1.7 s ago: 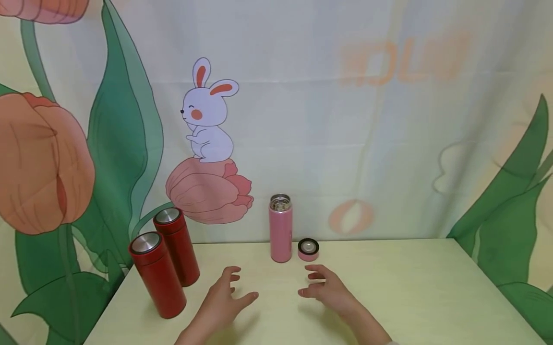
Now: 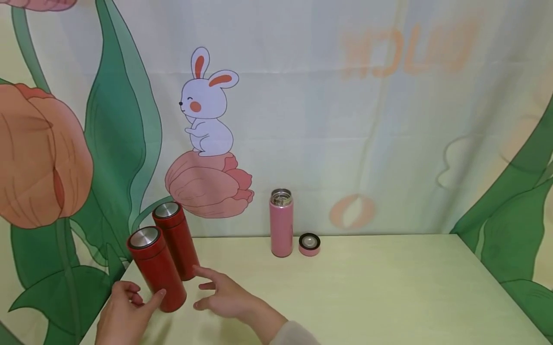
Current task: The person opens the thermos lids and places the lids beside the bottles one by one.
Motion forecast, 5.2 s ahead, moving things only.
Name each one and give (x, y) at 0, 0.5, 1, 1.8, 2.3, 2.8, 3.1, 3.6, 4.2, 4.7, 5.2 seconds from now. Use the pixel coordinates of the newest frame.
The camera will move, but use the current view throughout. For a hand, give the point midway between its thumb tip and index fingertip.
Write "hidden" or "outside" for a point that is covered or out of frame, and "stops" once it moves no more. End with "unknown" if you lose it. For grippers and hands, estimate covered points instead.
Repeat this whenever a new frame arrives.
red thermos bottle: (160, 276) (160, 276) (159, 274) (170, 273) (198, 272) (222, 272) (241, 269) (271, 267) (295, 272) (306, 280) (306, 282)
red thermos lid with silver top: (145, 241) (145, 241) (145, 241) (157, 239) (187, 236) (213, 233) (235, 232) (267, 230) (295, 235) (308, 244) (308, 247)
left hand: (160, 276) (164, 264) (169, 263) (178, 259) (203, 258) (226, 257) (243, 255) (267, 254) (289, 256) (300, 263) (301, 267)
right hand: (196, 273) (189, 273) (182, 278) (191, 271) (211, 264) (232, 263) (247, 261) (271, 260) (290, 264) (298, 271) (299, 272)

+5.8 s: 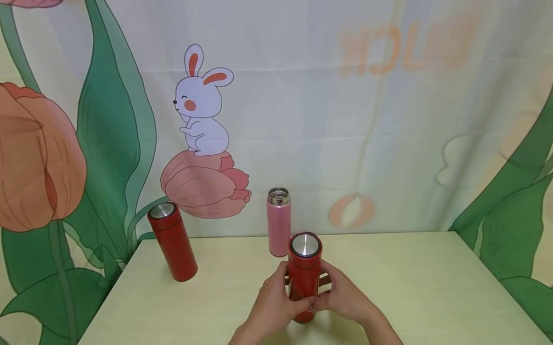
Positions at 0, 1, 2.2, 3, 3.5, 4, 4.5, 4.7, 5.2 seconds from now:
right hand: (296, 272) (301, 276) (296, 247) (286, 250) (289, 253) (289, 253) (288, 249) stops

